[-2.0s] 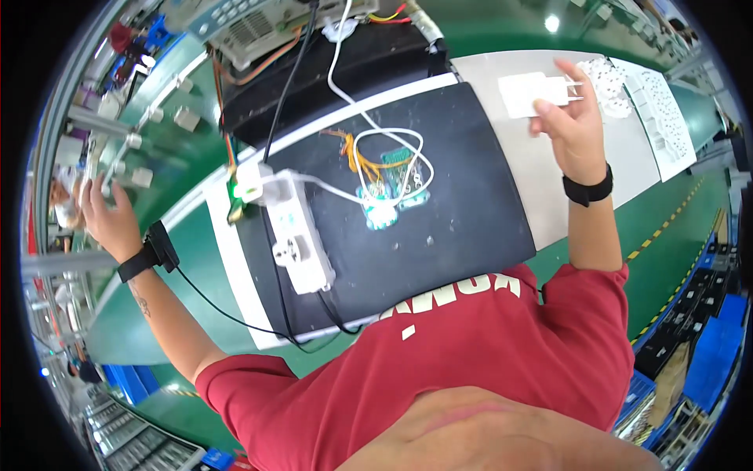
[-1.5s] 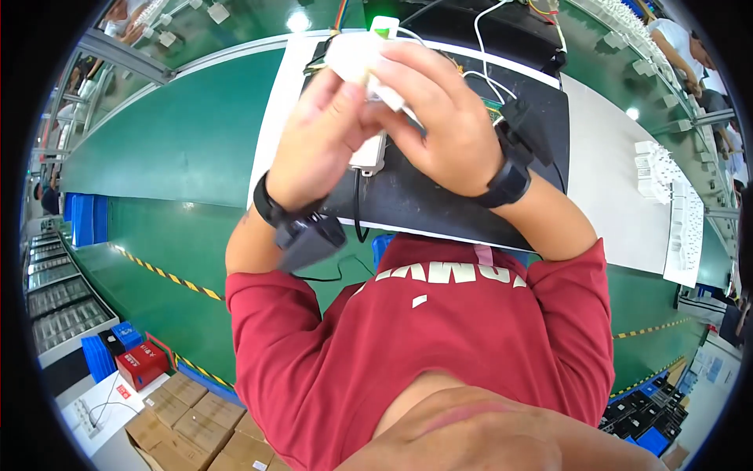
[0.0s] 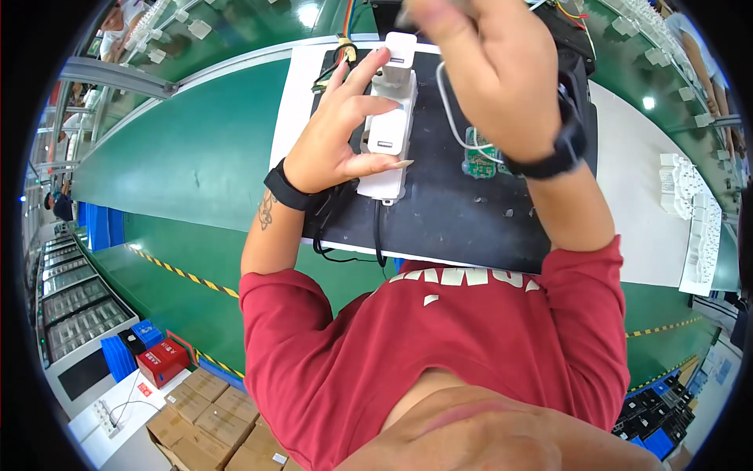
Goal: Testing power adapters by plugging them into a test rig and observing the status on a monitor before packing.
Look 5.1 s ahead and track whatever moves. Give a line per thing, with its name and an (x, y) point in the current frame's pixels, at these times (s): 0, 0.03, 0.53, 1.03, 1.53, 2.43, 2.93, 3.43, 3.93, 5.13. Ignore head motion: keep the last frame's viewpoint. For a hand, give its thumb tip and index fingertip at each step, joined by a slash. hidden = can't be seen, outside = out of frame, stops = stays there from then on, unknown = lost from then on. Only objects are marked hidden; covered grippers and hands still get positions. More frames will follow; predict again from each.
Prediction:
white USB power adapter: (400, 51) (400, 51) (400, 51) (364, 64) (332, 78) (298, 4) hidden hidden hidden (200, 40)
white USB power adapter: (387, 128) (385, 130) (371, 168) (357, 207) (344, 246) (344, 246) (344, 246) (344, 246) (344, 246) (378, 188)
white USB power adapter: hidden hidden hidden hidden hidden hidden (651, 103) (504, 85) (378, 94) (383, 104)
white test cable with green LED plug: (412, 9) (426, 22) (347, 140) (339, 197) (333, 272) (333, 272) (333, 272) (333, 272) (333, 272) (391, 196)
left hand: (400, 169)/(392, 106) (399, 169)/(391, 106) (377, 149)/(367, 97) (332, 130)/(321, 66) (270, 164)/(283, 79) (283, 34)/(287, 26) (294, 25)/(295, 24) (271, 26)/(282, 3) (318, 103)/(323, 78) (388, 208)/(396, 171)
right hand: (414, 20)/(411, 22) (407, 38)/(407, 36) (362, 149)/(364, 137) (322, 127)/(320, 116) (412, 81)/(414, 65) (585, 53)/(595, 46) (636, 115)/(645, 93) (541, 102)/(509, 51) (400, 91)/(386, 102) (390, 209)/(383, 199)

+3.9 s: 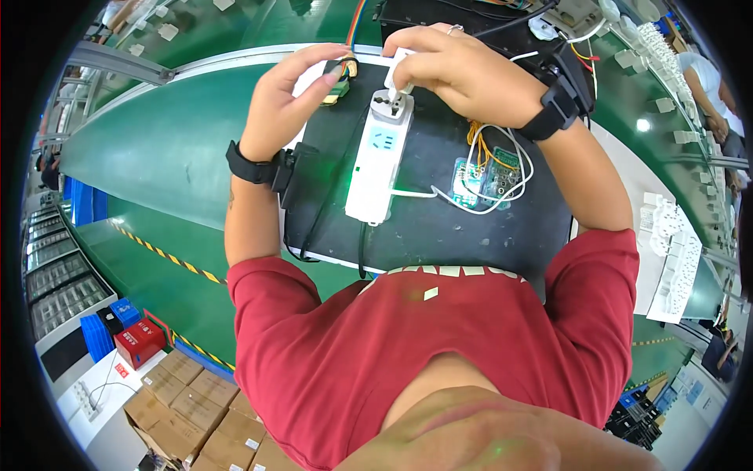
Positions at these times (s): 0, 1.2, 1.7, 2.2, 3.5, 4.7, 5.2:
white USB power adapter: (369, 186) (381, 171) (391, 171) (385, 169) hidden outside outside
white USB power adapter: hidden hidden hidden hidden hidden (628, 129) (364, 84)
white test cable with green LED plug: (364, 191) (390, 185) (429, 65) (402, 57) (408, 65) stops
left hand: (332, 76)/(341, 51) (389, 191)/(403, 154) (391, 196)/(405, 154) (383, 200)/(397, 156) outside (254, 33)/(250, 4) (360, 151)/(360, 76)
right hand: (419, 75)/(405, 83) (395, 191)/(393, 178) (421, 72)/(426, 70) (398, 76)/(407, 62) (618, 75)/(620, 67) (683, 167)/(665, 140) (389, 137)/(364, 58)

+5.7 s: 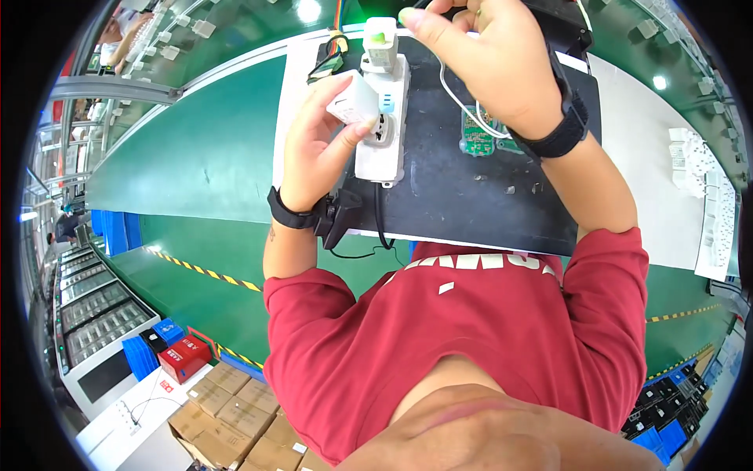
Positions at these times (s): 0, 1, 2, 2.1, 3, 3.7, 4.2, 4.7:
white USB power adapter: (353, 100) (340, 135) (346, 119) (346, 117) (338, 132) stops
white USB power adapter: hidden hidden hidden hidden hidden (635, 13) (658, 23) outside
white test cable with green LED plug: (378, 38) (358, 48) (361, 131) (360, 131) (318, 161) stops
left hand: (367, 127)/(348, 77) (366, 168)/(359, 118) (385, 136)/(379, 94) (382, 136)/(380, 92) (275, 5)/outside (281, 13)/(282, 11) (296, 9)/(298, 6) (254, 31)/(245, 15)
right hand: (420, 26)/outside (359, 58)/(362, 46) (371, 132)/(376, 120) (371, 134)/(374, 122) (613, 30)/(620, 31) (623, 8)/(622, 8) (688, 52)/(662, 15) (477, 1)/outside

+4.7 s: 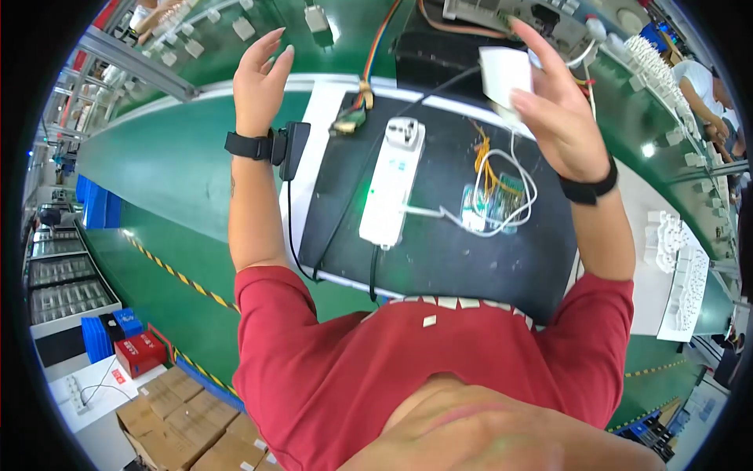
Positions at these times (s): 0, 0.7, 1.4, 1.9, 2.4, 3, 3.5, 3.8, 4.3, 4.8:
white USB power adapter: (384, 200) (384, 200) (385, 193) (393, 191) (386, 188) (301, 43) (292, 32) (284, 24) (266, 4) (266, 4)
white USB power adapter: (506, 78) (434, 126) (408, 114) stops
white USB power adapter: hidden hidden hidden hidden hidden hidden hidden (608, 103) (444, 117) (414, 151)
white test cable with green LED plug: (375, 201) (375, 201) (390, 198) (427, 85) (408, 107) (349, 152) stops
left hand: (290, 52)/(285, 32) (397, 128)/(414, 99) (383, 210)/(403, 167) (388, 215)/(402, 171) (386, 214)/(391, 170) (287, 41)/(296, 27) (299, 65)/(298, 63) (299, 62)/(304, 55) (265, 62)/(261, 41) (330, 72)/(323, 38)
right hand: (519, 93)/(511, 32) (445, 143)/(439, 101) (397, 201)/(394, 187) (416, 100)/(422, 92) (408, 124)/(405, 103) (589, 90)/(583, 82) (563, 80)/(570, 68) (603, 104)/(604, 94) (463, 124)/(447, 96) (430, 160)/(432, 153)

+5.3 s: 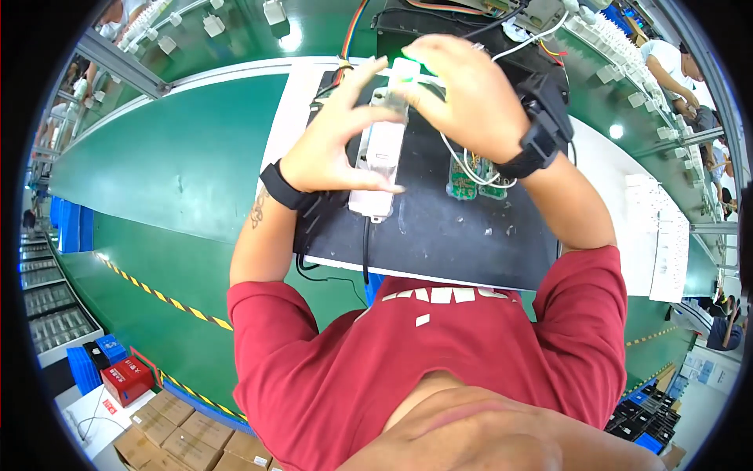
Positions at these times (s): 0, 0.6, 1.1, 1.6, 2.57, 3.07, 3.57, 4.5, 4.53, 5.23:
white USB power adapter: (404, 78) (404, 78) (404, 78) (404, 78) (307, 83) (254, 39) (256, 30) outside stops
white USB power adapter: (384, 144) (350, 171) (328, 148) (305, 150) (330, 172) stops
white USB power adapter: hidden hidden hidden hidden hidden (564, 63) (586, 64) (328, 41) (332, 50) (351, 88)
white test cable with green LED plug: (408, 67) (407, 61) (346, 135) (337, 150) (319, 187) stops
left hand: (387, 186)/(398, 116) (365, 206)/(365, 154) (343, 180)/(351, 127) (328, 170)/(341, 119) (317, 123)/(323, 83) (246, 30)/(245, 30) (255, 38)/(263, 27) (321, 33)/(327, 14) (326, 44)/(328, 22) (349, 98)/(350, 66)
right hand: (409, 88)/(411, 59) (372, 73)/(382, 62) (324, 145)/(333, 130) (314, 154)/(315, 144) (467, 118)/(483, 72) (557, 75)/(576, 77) (581, 73)/(585, 64) (398, 72)/(342, 31) (399, 79)/(343, 38) (420, 112)/(369, 74)

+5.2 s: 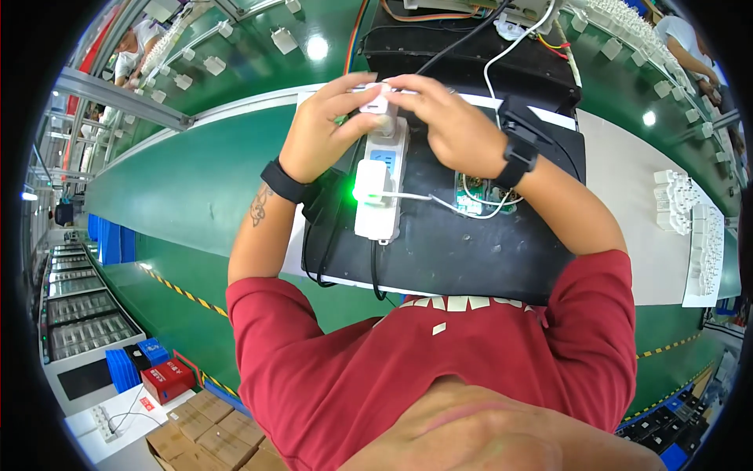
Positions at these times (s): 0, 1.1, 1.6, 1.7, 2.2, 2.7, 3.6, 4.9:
white USB power adapter: (371, 181) (389, 192) (360, 199) (350, 197) (377, 188) (336, 161) (276, 55) (305, 14)
white USB power adapter: (378, 106) (406, 113) (406, 113) (406, 113) (406, 113) (406, 113) (406, 113) hidden
white test cable with green LED plug: (362, 194) (397, 196) (367, 176) (359, 170) (422, 190) (463, 81) (400, 94) (362, 172)
left hand: (377, 117)/(373, 88) (397, 221)/(409, 110) (363, 210)/(372, 113) (355, 204)/(361, 115) (398, 221)/(393, 142) (357, 202)/(329, 124) (278, 64)/(268, 47) (295, 54)/(306, 42)
right hand: (440, 121)/(389, 95) (388, 206)/(389, 189) (340, 191)/(345, 181) (329, 187)/(335, 177) (383, 201)/(391, 181) (449, 84)/(427, 89) (387, 108)/(397, 101) (360, 175)/(363, 158)

